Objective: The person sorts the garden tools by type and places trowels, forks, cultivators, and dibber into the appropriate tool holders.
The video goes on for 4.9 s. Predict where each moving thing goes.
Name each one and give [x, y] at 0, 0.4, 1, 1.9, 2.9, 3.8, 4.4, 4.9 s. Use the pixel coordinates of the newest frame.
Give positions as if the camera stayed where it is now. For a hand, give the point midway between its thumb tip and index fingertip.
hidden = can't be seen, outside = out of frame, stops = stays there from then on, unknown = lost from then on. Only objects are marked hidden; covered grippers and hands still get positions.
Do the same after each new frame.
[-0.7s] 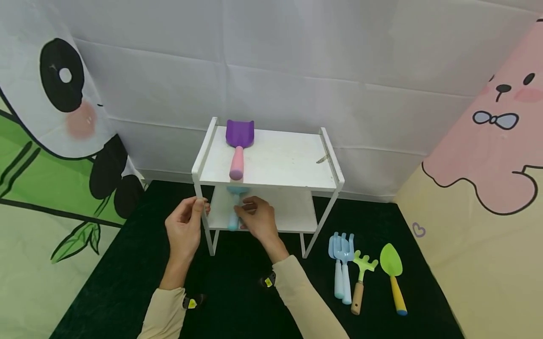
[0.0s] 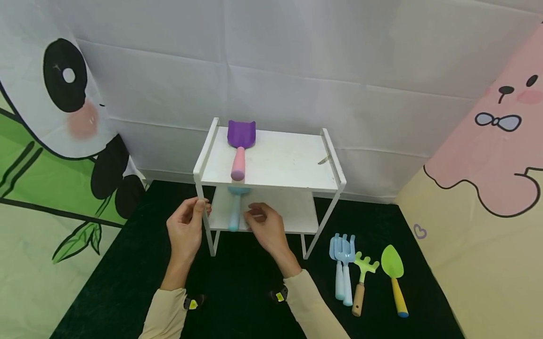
right hand: [239, 210] [242, 213] [252, 219] [280, 229] [309, 242] [331, 251] [339, 261] [340, 268]

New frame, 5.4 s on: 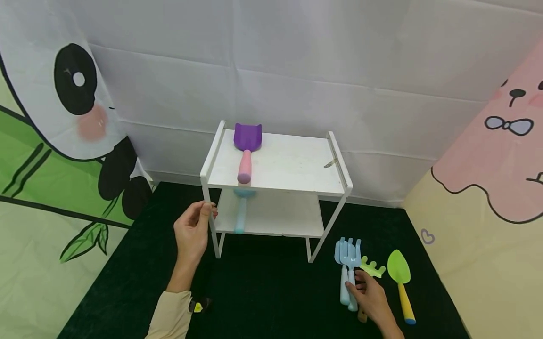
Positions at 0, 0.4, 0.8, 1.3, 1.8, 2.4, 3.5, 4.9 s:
light blue garden fork: [351, 270] [351, 270] [352, 270] [353, 271] [355, 272] [360, 274] [357, 277] [334, 270]
right hand: [342, 276] [340, 277] [342, 278] [343, 279] [346, 280] [350, 281] [348, 284] [325, 279]

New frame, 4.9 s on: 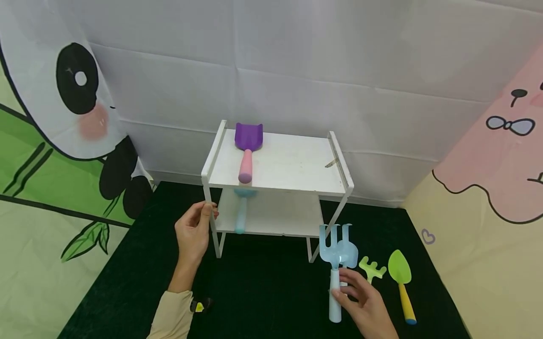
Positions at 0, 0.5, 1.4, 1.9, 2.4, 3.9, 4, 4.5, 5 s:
light blue garden fork: [335, 269] [322, 262] [308, 245] [300, 235] [295, 226] [280, 208] [279, 207] stops
right hand: [326, 279] [314, 271] [300, 255] [292, 245] [287, 234] [273, 212] [272, 211] [270, 209] [270, 207]

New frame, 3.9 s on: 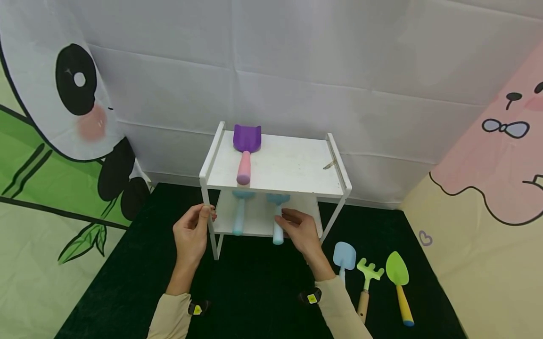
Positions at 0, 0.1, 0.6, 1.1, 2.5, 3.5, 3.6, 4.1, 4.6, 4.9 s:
right hand: [271, 214] [271, 213] [269, 210] [268, 208] [273, 212] [283, 223] [285, 225] [295, 234] [306, 242] [313, 245]

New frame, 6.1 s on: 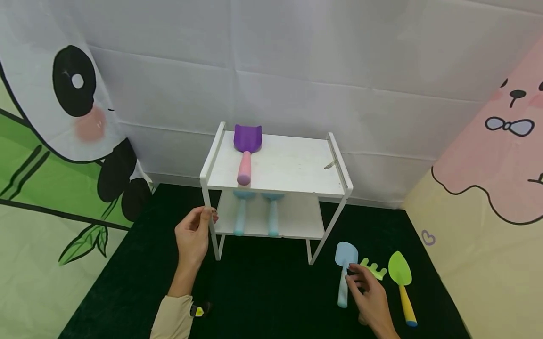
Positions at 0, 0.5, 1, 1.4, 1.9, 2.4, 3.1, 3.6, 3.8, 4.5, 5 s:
green rake with wooden handle: [373, 275] [373, 275] [373, 275] [370, 292] [370, 292] [371, 293] [374, 294] [373, 293] [371, 293] hidden hidden
right hand: [339, 269] [352, 279] [359, 287] [359, 293] [359, 295] [358, 296] [356, 293] [355, 290] [353, 288] [340, 284] [329, 282]

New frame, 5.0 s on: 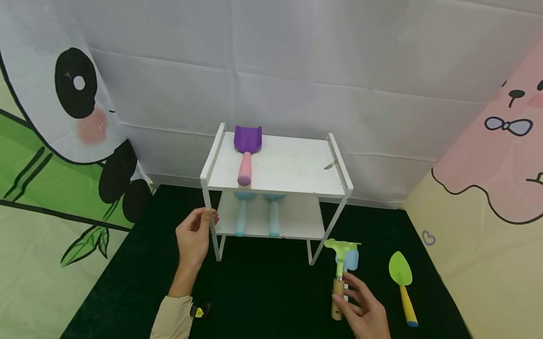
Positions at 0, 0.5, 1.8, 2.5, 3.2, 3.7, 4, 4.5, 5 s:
green rake with wooden handle: [339, 277] [325, 271] [309, 246] [305, 229] [304, 217] [301, 210] stops
right hand: [330, 282] [315, 276] [301, 253] [297, 235] [296, 222] [293, 213] [293, 210] stops

